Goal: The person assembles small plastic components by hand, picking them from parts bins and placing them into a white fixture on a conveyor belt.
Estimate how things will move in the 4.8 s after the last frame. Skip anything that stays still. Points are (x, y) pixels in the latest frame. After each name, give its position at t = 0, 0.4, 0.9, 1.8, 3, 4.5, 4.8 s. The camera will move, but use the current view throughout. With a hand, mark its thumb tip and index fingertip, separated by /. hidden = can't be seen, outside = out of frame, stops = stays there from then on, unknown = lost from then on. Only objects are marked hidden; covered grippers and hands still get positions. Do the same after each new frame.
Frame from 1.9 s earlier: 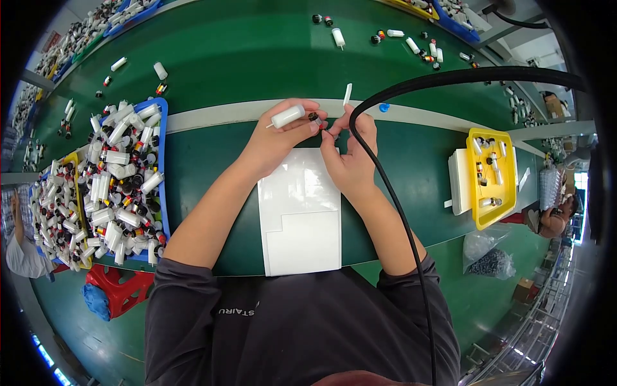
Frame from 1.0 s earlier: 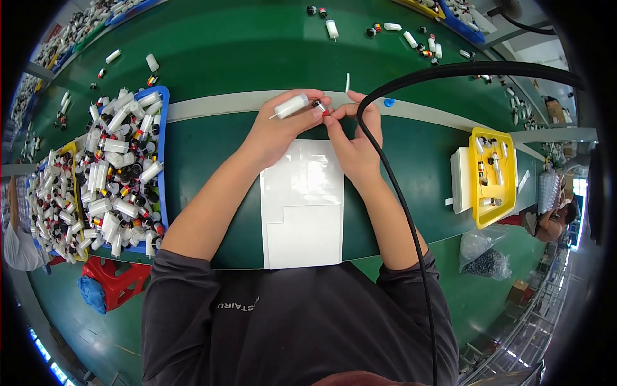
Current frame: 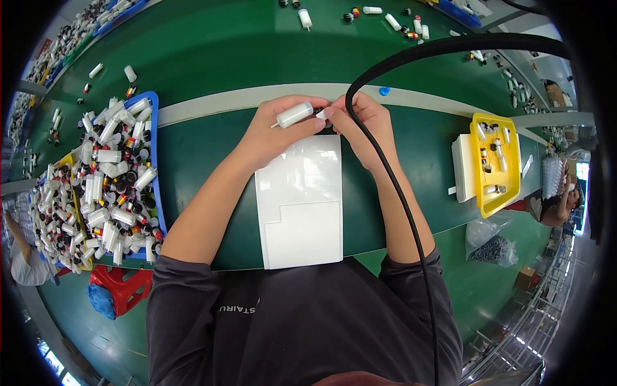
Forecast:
white cylinder component with wired coil and cap: (295, 115) (300, 127) (252, 53) (169, 66) stops
white cylinder component with wired coil and cap: (305, 18) (305, 18) (292, 19) (280, 19) (299, 81) (307, 95) (304, 96)
small white sticker label: (322, 115) (326, 127) hidden hidden hidden hidden hidden
small white sticker label: hidden hidden hidden hidden (341, 73) (326, 119) (325, 117)
left hand: (320, 120)/(326, 105) (320, 129)/(331, 114) (221, 44)/(225, 23) (288, 25)/(274, 21) (296, 86)/(319, 90) (316, 125)/(330, 100) (322, 122)/(330, 99)
right hand: (328, 109)/(331, 109) (334, 113)/(333, 101) (295, 213)/(291, 191) (292, 224)/(298, 215) (312, 125)/(338, 86) (335, 114)/(335, 113) (335, 115)/(335, 114)

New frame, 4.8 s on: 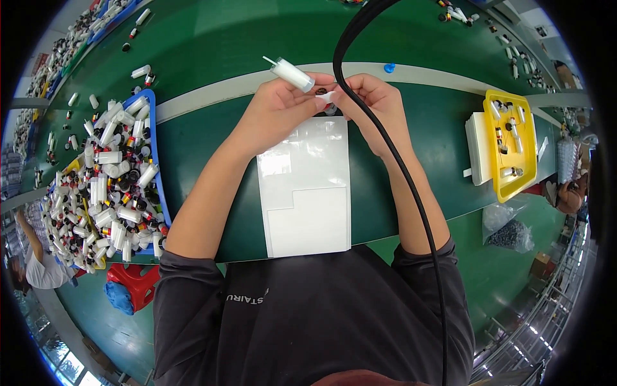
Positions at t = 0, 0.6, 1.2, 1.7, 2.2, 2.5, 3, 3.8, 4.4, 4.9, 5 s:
white cylinder component with wired coil and cap: (294, 75) (283, 76) (265, 84) (274, 83) (290, 90) (293, 90) (310, 77) (287, 57) (282, 89) (280, 79) (277, 71)
small white sticker label: (325, 97) (324, 97) (314, 89) (318, 92) (323, 104) (320, 112) (322, 114) (316, 87) (321, 95) (315, 98) (312, 94)
left hand: (322, 103)/(329, 78) (315, 100)/(328, 76) (307, 95)/(317, 58) (311, 96)/(320, 63) (318, 108)/(327, 79) (317, 115)/(329, 88) (317, 117)/(331, 90) (311, 90)/(317, 67) (312, 100)/(319, 73) (305, 99)/(316, 82) (305, 96)/(316, 80)
right hand: (335, 94)/(336, 94) (333, 87)/(341, 82) (342, 94)/(349, 87) (338, 104)/(337, 95) (339, 115)/(340, 110) (336, 124)/(337, 120) (332, 128)/(333, 126) (330, 107)/(335, 99) (334, 104)/(336, 98) (326, 117)/(331, 105) (326, 117)/(330, 106)

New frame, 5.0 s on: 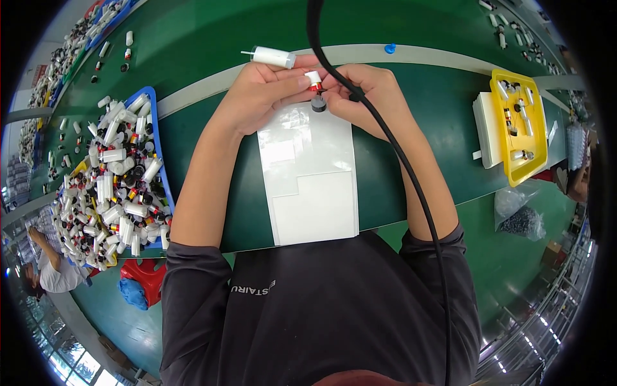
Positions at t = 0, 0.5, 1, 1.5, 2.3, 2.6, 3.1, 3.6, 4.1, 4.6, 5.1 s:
white cylinder component with wired coil and cap: (275, 58) (278, 58) (279, 70) (283, 63) (307, 56) (322, 68) (299, 46) (187, 26) (154, 41) (106, 71) (106, 71)
white cylinder component with wired coil and cap: hidden hidden hidden hidden hidden hidden (192, 4) (192, 4) (207, 13) (232, 28) (287, 48)
small white sticker label: (312, 78) (314, 85) (318, 97) (323, 86) (314, 87) (320, 99) (315, 81) hidden hidden hidden hidden
left hand: (305, 80)/(316, 64) (310, 87)/(319, 70) (314, 98)/(322, 77) (320, 97)/(329, 66) (311, 89)/(324, 69) (318, 99)/(332, 85) (310, 84)/(326, 62) (192, 34)/(186, 26) (206, 5)/(201, 9) (218, 12)/(222, 3) (279, 59)/(294, 44)
right hand: (328, 100)/(332, 89) (329, 98)/(332, 93) (330, 106)/(332, 108) (328, 101)/(341, 98) (329, 82)/(333, 76) (325, 59)/(316, 49) (315, 84)/(315, 47) (330, 124)/(328, 109) (308, 195)/(302, 175) (300, 202)/(297, 183) (307, 181)/(312, 147)

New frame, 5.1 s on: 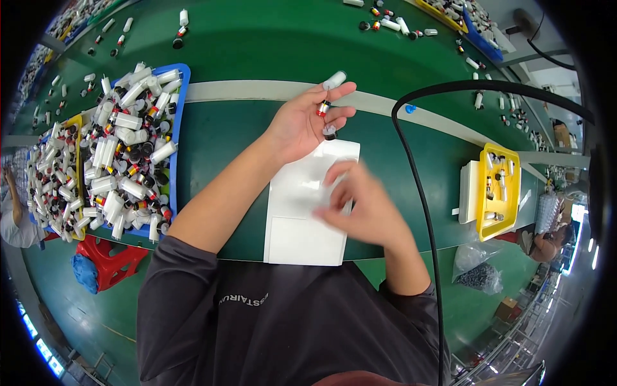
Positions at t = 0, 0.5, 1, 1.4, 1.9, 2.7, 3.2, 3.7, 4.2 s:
white cylinder component with wired coil and cap: (333, 82) (361, 78) (335, 78) (326, 77) (327, 85) (326, 106) (358, 92) (271, 21) (248, 24)
white cylinder component with wired coil and cap: (390, 24) (390, 24) (390, 24) (390, 24) (390, 24) (390, 24) (390, 24) (390, 24) (339, 7)
small white sticker label: hidden (354, 93) (355, 91) (350, 93) (342, 111) (339, 111) (319, 68) hidden hidden
left hand: (323, 89)/(337, 80) (338, 106)/(349, 86) (333, 113)/(344, 87) (334, 106)/(342, 84) (334, 114)/(347, 88) (339, 110)/(344, 91) (316, 74)/(320, 59) (230, 33)/(242, 13) (327, 12)/(316, 8)
right hand: (321, 205)/(334, 176) (337, 123)/(353, 104) (341, 127)/(357, 100) (346, 120)/(359, 99) (351, 109)/(349, 108) (346, 109)/(348, 106) (350, 148)/(358, 129) (312, 225)/(315, 215) (310, 224)/(322, 206)

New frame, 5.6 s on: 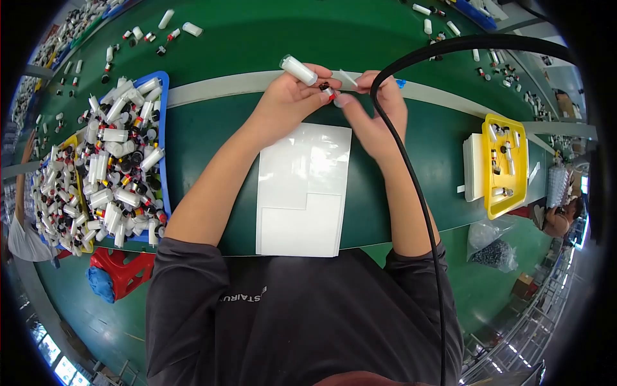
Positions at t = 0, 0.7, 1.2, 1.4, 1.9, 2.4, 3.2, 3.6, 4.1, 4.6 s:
white cylinder component with wired coil and cap: (300, 70) (309, 86) (309, 87) (311, 88) (309, 86) (307, 98) (222, 44) (198, 37) stops
white cylinder component with wired coil and cap: hidden hidden hidden hidden hidden (412, 35) (412, 35) (412, 35) (379, 5) (291, 82)
small white sticker label: (348, 78) (346, 96) (337, 100) (335, 101) (333, 95) (335, 98) hidden hidden hidden hidden
left hand: (324, 95)/(328, 74) (330, 104)/(335, 90) (329, 104)/(337, 88) (328, 104)/(337, 89) (332, 102)/(340, 83) (336, 107)/(342, 73) (208, 43)/(210, 22) (376, 26)/(362, 14) (372, 6)/(372, 9) (278, 68)/(306, 84)
right hand: (343, 96)/(355, 81) (356, 91)/(354, 91) (348, 93)/(344, 92) (345, 95)/(342, 94) (339, 91)/(341, 88) (346, 89)/(343, 82) (322, 214)/(318, 201) (318, 214)/(323, 204) (317, 210)/(325, 203) (335, 149)/(351, 131)

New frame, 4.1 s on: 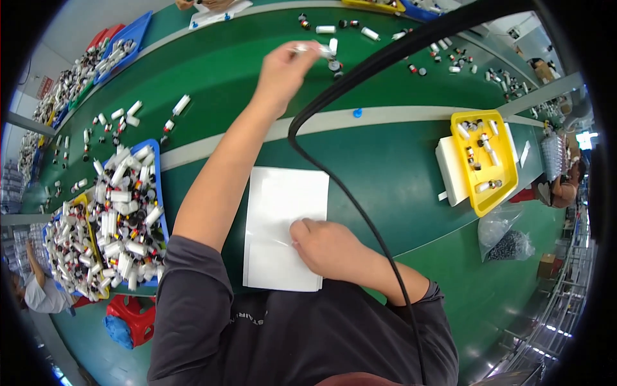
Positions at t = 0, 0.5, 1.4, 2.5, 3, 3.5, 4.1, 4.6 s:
white cylinder component with wired coil and cap: (310, 49) (254, 137) (263, 134) (265, 138) (228, 102) (186, 105) stops
white cylinder component with wired coil and cap: (333, 45) (333, 45) (333, 45) (333, 45) (333, 45) (333, 45) (277, 91) (268, 117)
small white sticker label: hidden (307, 157) (305, 123) (292, 149) hidden hidden hidden hidden
left hand: (312, 48)/(317, 49) (246, 124)/(271, 134) (287, 147)/(294, 132) (289, 152)/(299, 134) (220, 105)/(223, 90) (289, 62)/(267, 57) (283, 112)/(299, 106) (281, 132)/(299, 122)
right hand: (299, 243)/(305, 236) (302, 187)/(313, 168) (295, 157)/(312, 131) (302, 141)/(307, 137) (306, 226)/(303, 210) (306, 248)/(310, 237) (309, 237)/(311, 229) (311, 228)/(314, 222)

